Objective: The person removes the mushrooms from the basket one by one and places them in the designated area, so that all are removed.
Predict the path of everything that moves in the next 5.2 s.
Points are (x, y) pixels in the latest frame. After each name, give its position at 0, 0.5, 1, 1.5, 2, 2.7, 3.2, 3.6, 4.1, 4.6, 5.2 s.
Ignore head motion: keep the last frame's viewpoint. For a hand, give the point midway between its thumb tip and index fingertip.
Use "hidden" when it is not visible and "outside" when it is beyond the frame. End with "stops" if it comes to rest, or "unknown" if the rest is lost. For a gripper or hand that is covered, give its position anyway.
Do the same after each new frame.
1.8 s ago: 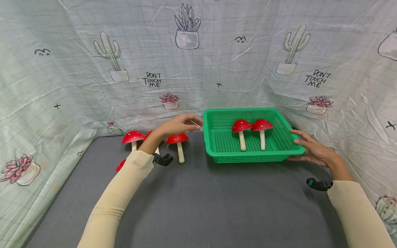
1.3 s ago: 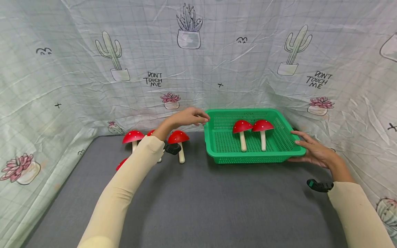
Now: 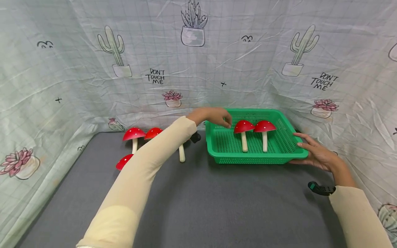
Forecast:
left hand: (230, 128) (234, 119) (241, 121) (247, 128) (247, 132) (245, 134) (250, 130) (253, 125) (254, 124) (252, 127) (251, 120)

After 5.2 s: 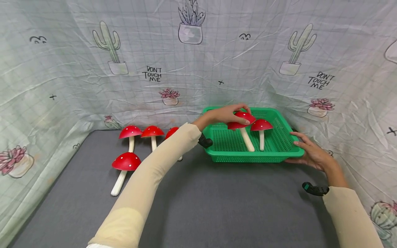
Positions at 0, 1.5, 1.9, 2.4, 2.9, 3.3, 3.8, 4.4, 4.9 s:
red-capped toy mushroom: (243, 126) (223, 137) (211, 143) (197, 148) (185, 154) (175, 155) (160, 154) (155, 163) (157, 166)
left hand: (248, 119) (231, 132) (219, 137) (206, 140) (192, 147) (182, 147) (167, 146) (163, 155) (163, 155)

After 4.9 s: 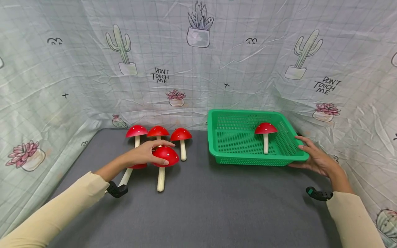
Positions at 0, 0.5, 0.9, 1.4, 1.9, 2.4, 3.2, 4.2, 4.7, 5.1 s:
left hand: (169, 154) (167, 157) (165, 157) (165, 159) (164, 161) (164, 160) (162, 161) (166, 150) (180, 141) (193, 134)

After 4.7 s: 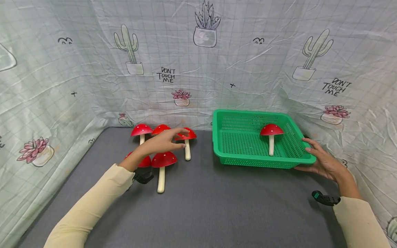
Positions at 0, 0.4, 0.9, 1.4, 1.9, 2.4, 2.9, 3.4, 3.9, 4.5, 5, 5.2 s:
left hand: (185, 141) (198, 134) (211, 130) (222, 129) (231, 129) (240, 126) (249, 124) (250, 123) (254, 130) (267, 129) (268, 133) (267, 134)

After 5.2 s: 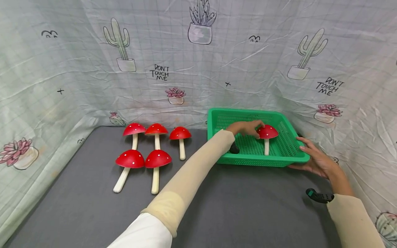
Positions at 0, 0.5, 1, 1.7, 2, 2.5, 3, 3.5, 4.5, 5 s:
red-capped toy mushroom: (267, 137) (267, 139) (264, 144) (258, 127) (254, 124) (241, 124) (228, 122) (219, 124) (210, 124) (201, 127)
left hand: (262, 133) (264, 134) (265, 138) (265, 119) (260, 115) (251, 114) (237, 111) (228, 111) (217, 111) unknown

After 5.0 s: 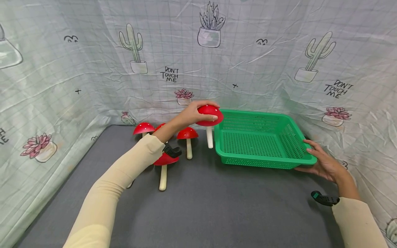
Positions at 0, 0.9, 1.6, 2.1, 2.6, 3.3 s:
red-capped toy mushroom: (208, 126) (192, 132) (182, 145) (185, 152) (188, 162) (189, 174)

